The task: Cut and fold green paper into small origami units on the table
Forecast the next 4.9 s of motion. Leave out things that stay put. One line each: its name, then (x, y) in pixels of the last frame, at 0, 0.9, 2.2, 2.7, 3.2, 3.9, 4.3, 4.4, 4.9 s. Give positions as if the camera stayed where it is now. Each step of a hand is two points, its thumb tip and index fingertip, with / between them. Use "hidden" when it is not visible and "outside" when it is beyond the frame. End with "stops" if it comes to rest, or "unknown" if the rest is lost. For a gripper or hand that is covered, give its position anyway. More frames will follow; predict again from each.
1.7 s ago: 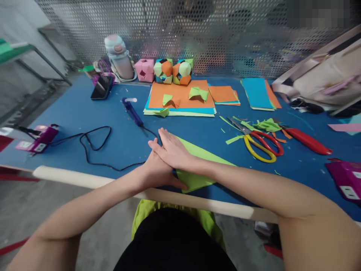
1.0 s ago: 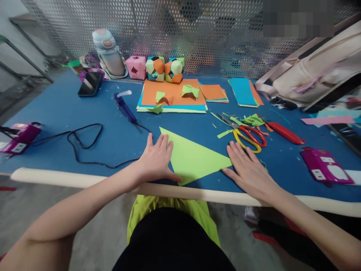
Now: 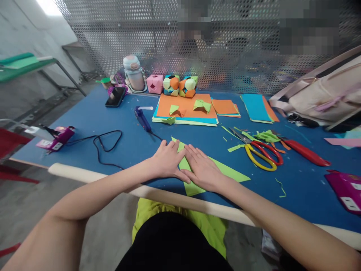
lime green paper sheet: (204, 167) (202, 169) (209, 147) (218, 143) (234, 147) (216, 146) (218, 136) (225, 133) (229, 132)
left hand: (193, 180)/(183, 151) (186, 160)/(178, 142) (214, 128)/(210, 132) (206, 138)/(208, 138) (210, 145)/(226, 146) (196, 128)/(198, 124) (191, 123)/(194, 118) (190, 123)/(193, 117) (183, 122)/(184, 118)
right hand: (179, 171)/(182, 151) (236, 187)/(237, 163) (233, 134)/(223, 133) (226, 148)/(226, 156) (256, 129)/(230, 140) (235, 138)/(230, 133) (231, 141)/(225, 141) (238, 140)/(233, 140) (240, 142)/(237, 137)

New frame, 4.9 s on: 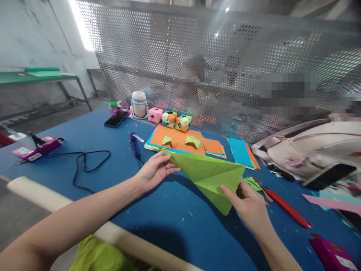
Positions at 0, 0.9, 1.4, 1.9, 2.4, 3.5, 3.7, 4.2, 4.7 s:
lime green paper sheet: (212, 175) (202, 179) (199, 184) (199, 174) (200, 173) (185, 155) (182, 152) (183, 150) (186, 168)
left hand: (172, 157)/(173, 153) (176, 170)/(181, 166) (174, 190)/(187, 187) (175, 171)/(177, 171) (172, 167)/(177, 163) (170, 162)/(171, 161) (168, 159)/(170, 158) (168, 160)/(169, 159) (181, 175)/(182, 174)
right hand: (222, 187)/(220, 181) (222, 188)/(218, 186) (235, 176)/(224, 179) (226, 188)/(232, 168) (214, 194)/(216, 179) (211, 196)/(209, 192) (216, 189)/(215, 193) (221, 180)/(215, 195) (197, 196)/(202, 202)

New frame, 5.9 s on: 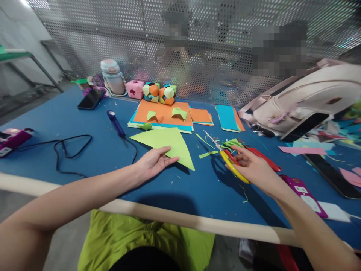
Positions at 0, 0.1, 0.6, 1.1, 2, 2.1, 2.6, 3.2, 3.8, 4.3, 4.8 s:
lime green paper sheet: (168, 143) (170, 142) (171, 137) (171, 140) (180, 147) (181, 146) (176, 157) (174, 169) (171, 166) (170, 166) (171, 186)
scissors with red and yellow handles: (226, 155) (230, 161) (227, 192) (231, 169) (231, 164) stops
left hand: (171, 149)/(170, 147) (172, 148)/(171, 146) (174, 142)/(174, 140) (175, 148)/(173, 146) (184, 168)/(188, 157) (185, 168)/(190, 160) (154, 171)/(153, 170) (159, 194)/(168, 198) (147, 185)/(154, 186) (139, 180)/(147, 179) (125, 195)/(138, 189)
right hand: (227, 164)/(228, 149) (231, 172)/(226, 158) (229, 198)/(220, 188) (224, 176)/(229, 165) (196, 155)/(196, 154) (198, 157)/(198, 159) (199, 180)/(192, 179) (196, 175)/(188, 164) (203, 187)/(192, 176) (206, 178)/(196, 174) (205, 182)/(196, 185)

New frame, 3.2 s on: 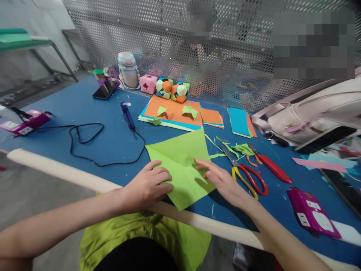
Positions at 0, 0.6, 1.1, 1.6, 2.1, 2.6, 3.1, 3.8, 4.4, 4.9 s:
lime green paper sheet: (182, 166) (178, 162) (178, 162) (177, 182) (176, 167) (177, 158) (174, 157) (171, 161) (171, 162) (171, 165)
left hand: (165, 188)/(172, 193) (154, 178)/(160, 179) (147, 171)/(154, 172) (132, 184)/(145, 180) (141, 177)/(148, 174) (144, 163)/(145, 167) (155, 149)/(154, 156) (170, 143)/(171, 139) (171, 141)/(172, 143) (181, 148)/(183, 141)
right hand: (204, 175)/(195, 163) (208, 187)/(198, 175) (212, 179)/(202, 173) (212, 183)/(202, 185) (207, 183)/(199, 181) (201, 161)/(204, 165) (201, 157)/(201, 161) (199, 168)/(198, 165) (198, 172)/(199, 177) (197, 164)/(202, 173)

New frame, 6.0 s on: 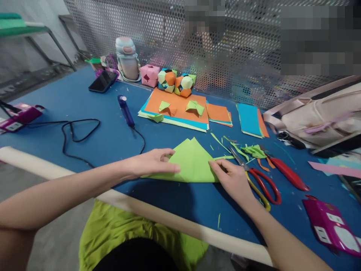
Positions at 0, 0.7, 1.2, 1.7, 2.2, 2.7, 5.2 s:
lime green paper sheet: (189, 163) (186, 163) (185, 164) (186, 163) (186, 163) (186, 162) (177, 161)

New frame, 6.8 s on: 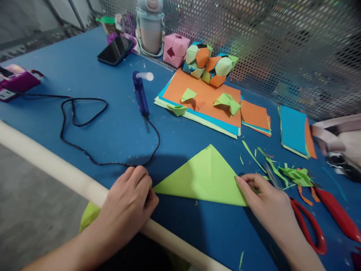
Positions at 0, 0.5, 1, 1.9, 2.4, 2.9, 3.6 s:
lime green paper sheet: (206, 181) (207, 179) (209, 178) (215, 186) (217, 182) (213, 178) (206, 177)
left hand: (148, 185)/(148, 195) (155, 190)/(165, 187) (158, 192)/(166, 190) (155, 188)/(170, 189) (152, 189)/(170, 189) (155, 186)/(167, 190) (215, 158)/(215, 147)
right hand: (238, 179)/(241, 184) (238, 180)/(242, 184) (246, 180)/(245, 182) (278, 186)/(257, 172) unknown

